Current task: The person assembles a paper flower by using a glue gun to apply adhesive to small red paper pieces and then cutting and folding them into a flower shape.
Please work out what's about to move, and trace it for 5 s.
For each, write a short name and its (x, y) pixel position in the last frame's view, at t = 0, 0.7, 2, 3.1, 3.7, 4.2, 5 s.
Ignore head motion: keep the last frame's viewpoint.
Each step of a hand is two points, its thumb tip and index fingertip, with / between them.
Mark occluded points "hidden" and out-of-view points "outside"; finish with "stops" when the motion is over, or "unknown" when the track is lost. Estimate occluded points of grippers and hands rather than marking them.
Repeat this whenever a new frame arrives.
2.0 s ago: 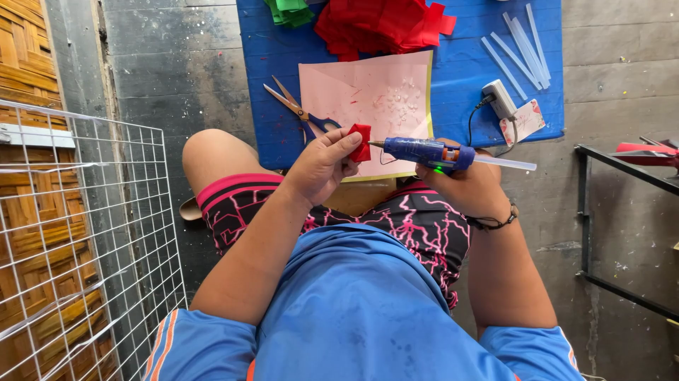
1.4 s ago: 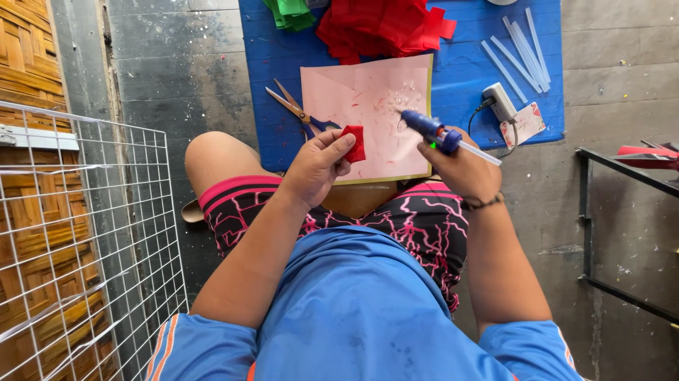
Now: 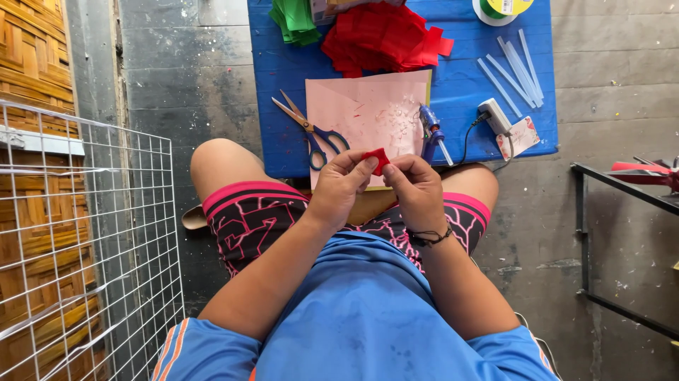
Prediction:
blue-handled scissors: (309, 128) (309, 128) (309, 128) (309, 129) (317, 160) (321, 179) (326, 162)
small red paper piece: (377, 161) (377, 164) (381, 176) (276, 174) (274, 162) (293, 163) (284, 162)
left hand: (375, 158)/(379, 150) (377, 156)/(381, 150) (383, 168)/(385, 165) (278, 168)/(277, 168) (276, 156)/(276, 157) (297, 158)/(297, 157) (287, 155)/(286, 158)
right hand: (385, 165)/(385, 169) (404, 168)/(386, 148) (411, 151)/(394, 143) (316, 157)/(323, 128) (325, 212)/(311, 162) (333, 235)/(317, 174) (325, 198)/(323, 171)

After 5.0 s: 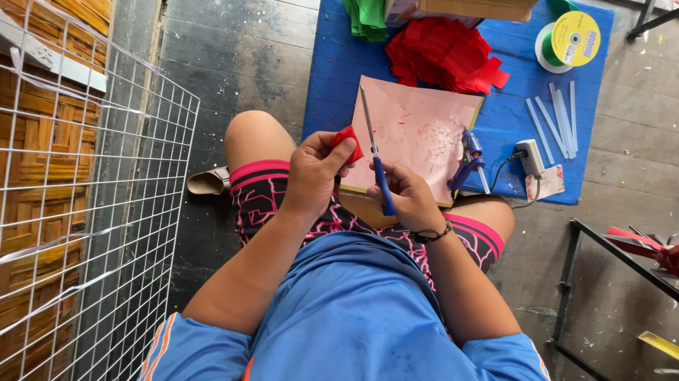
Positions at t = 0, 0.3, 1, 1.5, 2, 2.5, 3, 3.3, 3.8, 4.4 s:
blue-handled scissors: (376, 157) (363, 154) (384, 181) (420, 165) (394, 182) (376, 166) (338, 117) (343, 121) (339, 127) (339, 127)
small red paper piece: (348, 145) (324, 140) hidden hidden hidden hidden hidden hidden hidden hidden
left hand: (354, 139)/(349, 142) (328, 136)/(325, 136) outside (381, 50)/(384, 52) (390, 157)/(387, 151) (261, 84)/(243, 58) (324, 140)/(325, 131) (335, 129)/(334, 118) (412, 52)/(416, 61) (417, 62)/(411, 56)
right hand: (368, 191)/(370, 164) (352, 188)/(358, 165) (367, 209)/(372, 191) (401, 209)/(385, 180) (404, 227)/(362, 201) (354, 210)/(361, 171) (338, 159)/(348, 133) (442, 232)/(431, 225) (473, 264)/(503, 263) (467, 264)/(501, 263)

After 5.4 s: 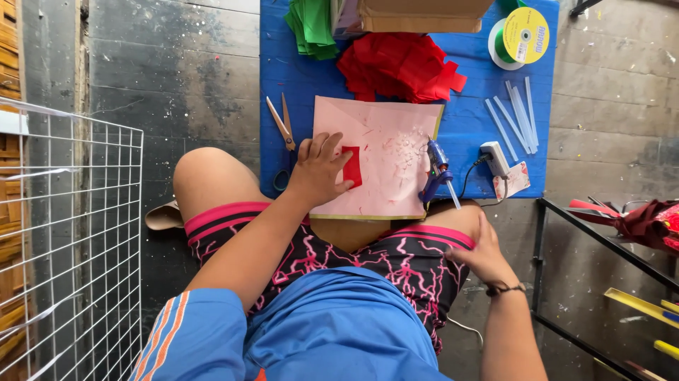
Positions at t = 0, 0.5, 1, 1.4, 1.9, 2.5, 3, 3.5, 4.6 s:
blue hot glue gun: (439, 166) (453, 162) (409, 178) (389, 170) (385, 165) (385, 164) (387, 167) (387, 169) (391, 182)
right hand: (443, 257)/(482, 212) (438, 169)/(451, 165) (405, 185)/(400, 189) (387, 177)/(384, 188) (382, 171)/(384, 188) (381, 169)/(385, 188) (381, 171)/(391, 185) (380, 174)/(393, 187) (385, 191)/(399, 198)

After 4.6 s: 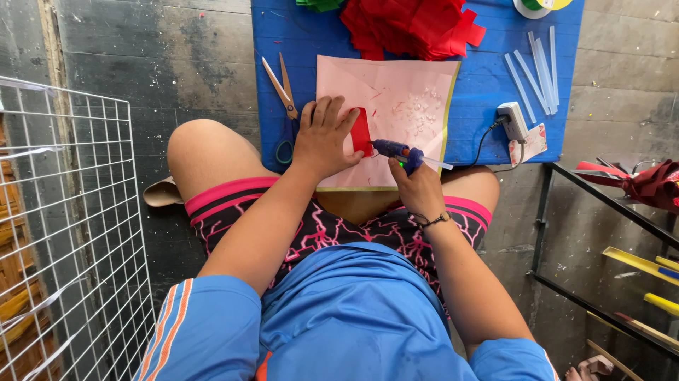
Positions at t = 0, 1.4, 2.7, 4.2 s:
blue hot glue gun: (400, 152) (467, 125) (416, 147) (403, 153)
right hand: (390, 161)/(404, 167) (446, 133)/(452, 141) (412, 164)/(412, 157) (406, 171)/(408, 161)

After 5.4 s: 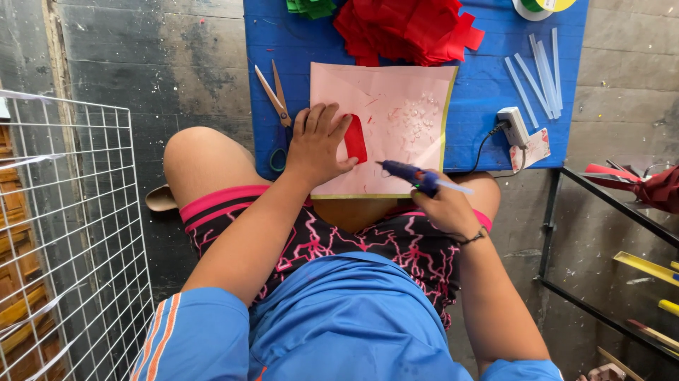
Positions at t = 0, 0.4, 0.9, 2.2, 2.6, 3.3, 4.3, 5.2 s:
blue hot glue gun: (412, 176) (461, 130) (451, 125) stops
small red paper piece: (355, 140) (356, 139) (357, 139) (363, 155) (361, 156) (361, 156) (358, 159) (358, 161)
left hand: (356, 155)/(350, 117) (355, 156)/(350, 116) (356, 155)/(351, 117) (345, 157)/(349, 146) (343, 156)/(351, 150) (347, 151)/(363, 149) stops
right hand: (416, 196)/(415, 181) (443, 145)/(449, 139) (426, 146)/(446, 137) (386, 152)/(382, 146) (379, 154)/(379, 147) (381, 153)/(379, 148) (378, 165)/(374, 160) (379, 164)/(374, 162)

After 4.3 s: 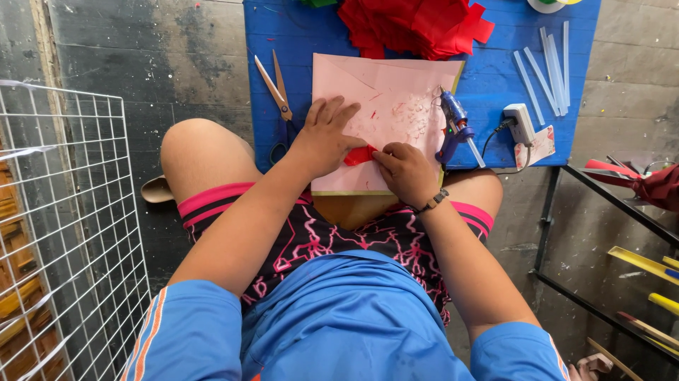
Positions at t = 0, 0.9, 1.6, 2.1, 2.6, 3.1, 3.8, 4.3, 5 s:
right hand: (380, 161)/(376, 156) (381, 160)/(376, 157) (386, 164)/(378, 158) (384, 164)/(376, 157) (385, 164)/(378, 157) (395, 159)/(387, 153) stops

